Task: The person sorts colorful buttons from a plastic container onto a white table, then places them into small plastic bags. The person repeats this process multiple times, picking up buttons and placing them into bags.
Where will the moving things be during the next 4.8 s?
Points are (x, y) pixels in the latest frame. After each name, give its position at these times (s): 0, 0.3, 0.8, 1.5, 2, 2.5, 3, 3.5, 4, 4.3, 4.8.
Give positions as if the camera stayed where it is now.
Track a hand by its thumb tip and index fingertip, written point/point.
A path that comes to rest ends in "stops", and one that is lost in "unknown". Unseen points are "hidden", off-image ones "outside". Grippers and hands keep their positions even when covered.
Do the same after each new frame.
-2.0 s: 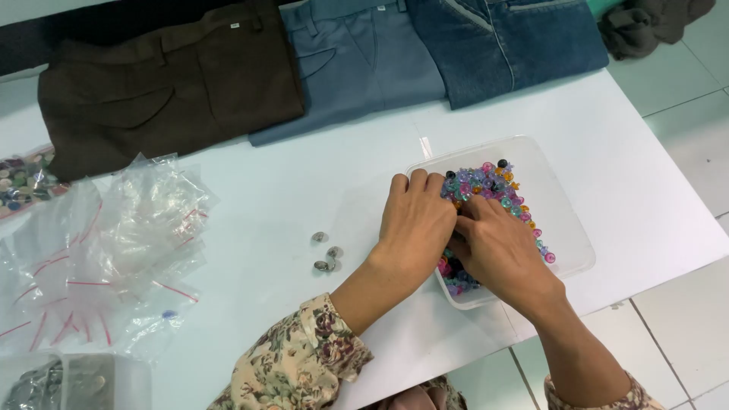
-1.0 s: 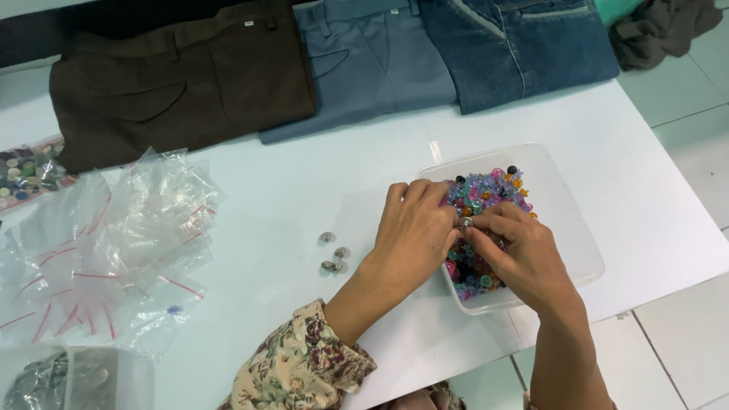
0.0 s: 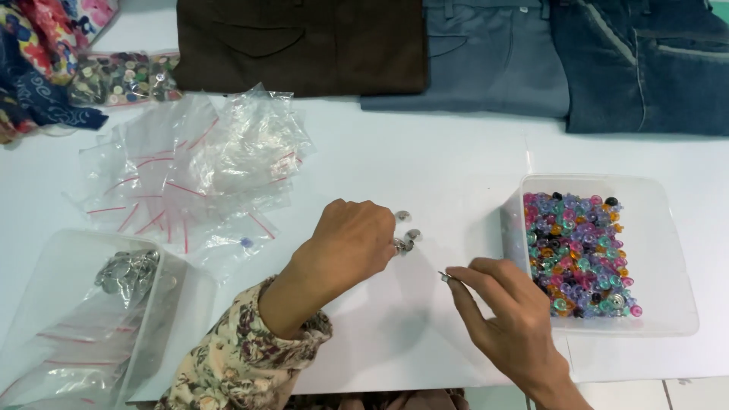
silver metal button: (445, 276) (418, 261) (400, 268) stops
silver metal button: hidden hidden hidden hidden hidden hidden hidden (579, 268) (572, 265) (558, 254) (424, 207)
silver metal button: hidden hidden hidden hidden hidden hidden hidden (561, 258) (565, 271) (550, 264) (419, 211)
left hand: (383, 245)/(368, 252) (382, 253)/(387, 253) (386, 235)/(378, 248) (541, 228)/(543, 230) (544, 234)/(542, 231) (563, 254)/(552, 248) (559, 247)/(550, 241) (557, 257)/(545, 252) (558, 266)/(549, 265) (542, 261)/(533, 252) (409, 211)/(407, 206)
right hand: (453, 281)/(454, 271) (429, 263)/(425, 257) (432, 293)/(426, 276) (556, 250)/(550, 241) (564, 250)/(557, 243) (603, 251)/(596, 244) (587, 275)/(584, 265) (588, 272)/(576, 278) (584, 275)/(564, 262) (563, 270)/(559, 247) (434, 207)/(432, 198)

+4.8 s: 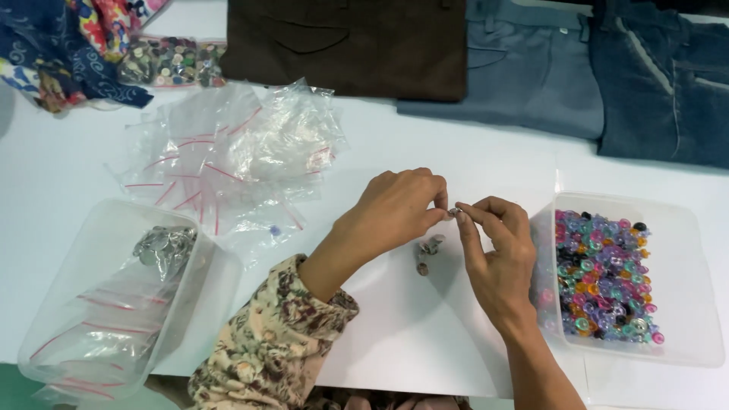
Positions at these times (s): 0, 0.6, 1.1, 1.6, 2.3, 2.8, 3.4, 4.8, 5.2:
silver metal button: (456, 212) (445, 220) stops
silver metal button: (448, 215) (436, 218) stops
silver metal button: hidden hidden hidden hidden hidden hidden (622, 288) (613, 269) (607, 272)
left hand: (438, 215)/(436, 210) (427, 211)/(424, 216) (427, 213)/(424, 216) (434, 213)/(433, 207) (596, 306)/(594, 305) (615, 283)/(616, 279) (623, 294)/(647, 275) (617, 278)/(633, 262) (609, 277)/(626, 261)
right hand: (465, 212)/(464, 203) (450, 222)/(450, 217) (451, 224)/(451, 218) (465, 228)/(466, 213) (661, 337)/(657, 320) (628, 317)/(633, 307) (618, 313)/(628, 297) (604, 329)/(599, 312) (604, 319)/(598, 310)

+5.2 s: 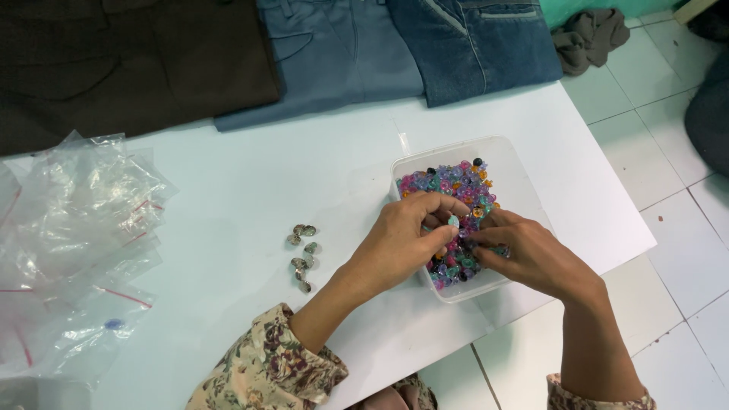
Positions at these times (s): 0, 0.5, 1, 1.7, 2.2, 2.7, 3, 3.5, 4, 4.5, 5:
small clear zip bag with red seal: hidden hidden hidden hidden hidden hidden hidden (128, 228) (183, 207) (214, 242) (232, 258)
silver metal button: (453, 222) (450, 222) (312, 243) (313, 298) stops
silver metal button: hidden hidden (457, 242) (324, 291) stops
left hand: (453, 228)/(462, 208) (449, 228)/(461, 209) (319, 250)/(336, 240) (299, 305)/(310, 299) (236, 254)/(249, 248) (226, 236)/(231, 226) (239, 237)/(244, 248) (252, 234)/(251, 247) (186, 232)/(208, 194) (224, 235)/(217, 237) (241, 254)/(232, 240)
right hand: (474, 258)/(470, 250) (467, 258)/(457, 251) (465, 254)/(460, 238) (330, 295)/(323, 286) (318, 269)/(309, 256) (202, 207)/(180, 201) (134, 251)/(117, 219) (127, 217)/(138, 210) (232, 182)/(224, 187) (261, 240)/(250, 222) (238, 272)/(238, 274)

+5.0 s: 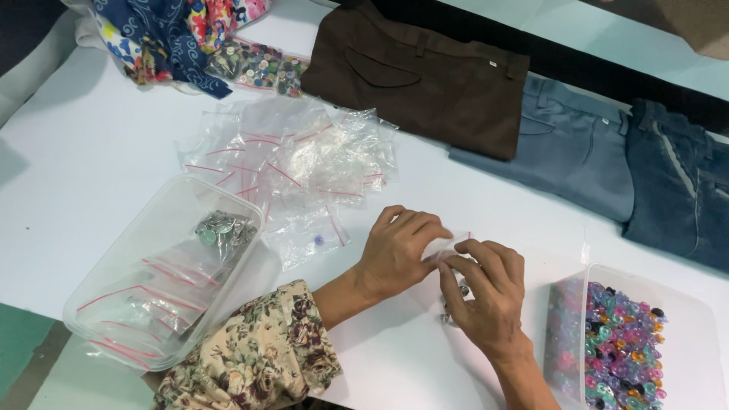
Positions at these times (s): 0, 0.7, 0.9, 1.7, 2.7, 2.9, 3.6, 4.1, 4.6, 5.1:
small clear zip bag with red seal: (447, 247) (433, 251) (432, 242) (436, 250) stops
silver metal button: (475, 266) (475, 266) (475, 266) (477, 246) hidden hidden hidden hidden hidden hidden
left hand: (458, 249)/(447, 235) (448, 273)/(461, 233) (445, 264)/(456, 221) (447, 271)/(459, 229) (448, 271)/(460, 229) (450, 272)/(460, 229) stops
right hand: (445, 260)/(447, 261) (462, 259)/(459, 252) (503, 240)/(499, 233) (479, 249)/(479, 238) (464, 276)/(462, 259) (461, 276)/(457, 266) (471, 255)/(469, 241) (471, 293)/(459, 271) (464, 284)/(460, 274) (471, 263)/(467, 249)

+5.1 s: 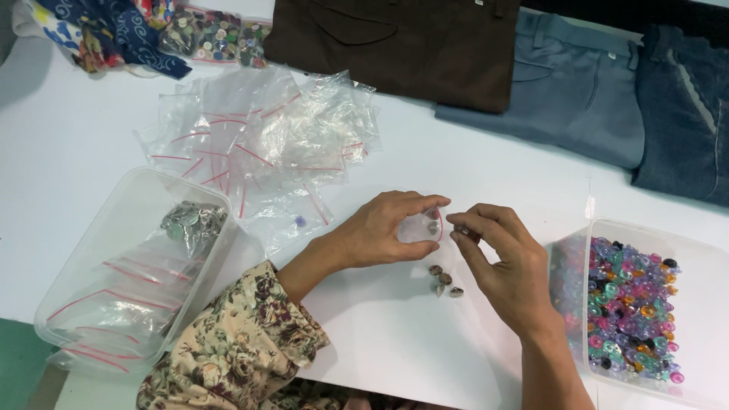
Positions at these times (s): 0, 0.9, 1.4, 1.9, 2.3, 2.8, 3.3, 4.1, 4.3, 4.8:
small clear zip bag with red seal: (420, 227) (420, 227) (425, 233) (424, 232) (426, 229) (437, 240) (444, 222) (305, 267) (294, 286) (173, 258)
left hand: (438, 247)/(449, 201) (434, 249)/(448, 204) (439, 252)/(455, 209) (437, 253)/(452, 210) (437, 248)/(453, 207) (446, 261)/(466, 218) (454, 247)/(468, 197) (312, 266)/(306, 253) (293, 281)/(296, 270) (84, 285)/(87, 249)
right hand: (458, 233)/(452, 219) (442, 272)/(430, 275) (467, 243)/(460, 228) (473, 249)/(467, 234) (415, 313)/(408, 312) (472, 249)/(469, 239) (464, 254)/(481, 204) (347, 244)/(343, 236) (337, 252)/(326, 246) (196, 227)/(194, 223)

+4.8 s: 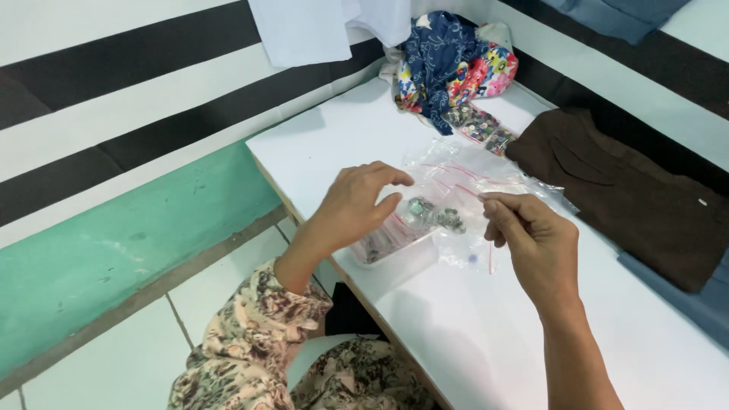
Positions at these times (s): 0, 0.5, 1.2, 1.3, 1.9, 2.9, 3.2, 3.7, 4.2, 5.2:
small clear zip bag with red seal: (458, 212) (387, 169) hidden hidden hidden hidden hidden hidden hidden hidden
left hand: (400, 197)/(409, 183) (345, 212)/(344, 208) (431, 233)/(440, 218) (507, 271)/(519, 262) outside outside outside outside outside (594, 354)/(601, 351)
right hand: (489, 204)/(483, 202) (407, 161)/(401, 154) (479, 267)/(467, 250) (552, 325)/(541, 303) outside outside outside outside outside outside

